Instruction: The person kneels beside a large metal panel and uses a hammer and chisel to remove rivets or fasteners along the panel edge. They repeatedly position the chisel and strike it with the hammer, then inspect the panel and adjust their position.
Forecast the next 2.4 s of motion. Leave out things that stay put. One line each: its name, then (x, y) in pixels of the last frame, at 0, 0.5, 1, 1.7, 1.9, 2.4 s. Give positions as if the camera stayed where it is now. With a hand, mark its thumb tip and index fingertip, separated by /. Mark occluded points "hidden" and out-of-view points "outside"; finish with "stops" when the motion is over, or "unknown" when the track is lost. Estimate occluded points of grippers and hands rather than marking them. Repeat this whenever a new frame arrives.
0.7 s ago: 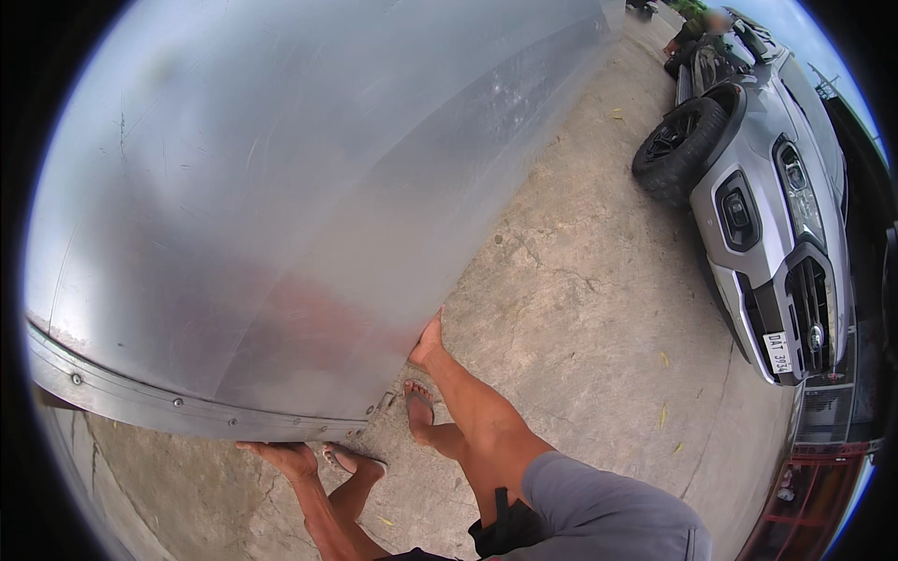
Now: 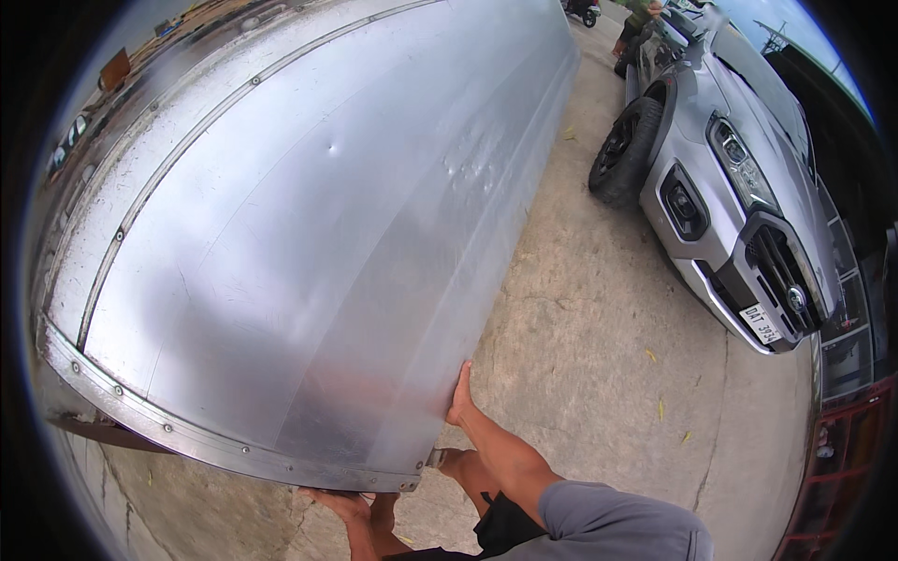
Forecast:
large silver metal panel: (344, 224) (363, 231) (426, 215) (453, 210) (451, 211) (438, 227)
left hand: (299, 507)/(304, 478) (327, 499)/(320, 472) (378, 499)/(363, 484) (401, 520)/(370, 519) (580, 467)/(548, 460) (487, 476)/(469, 446)
right hand: (473, 360)/(434, 372) (485, 363)/(453, 374) (516, 374)/(482, 383) (539, 379)/(498, 392) (546, 371)/(499, 387) (534, 369)/(499, 393)

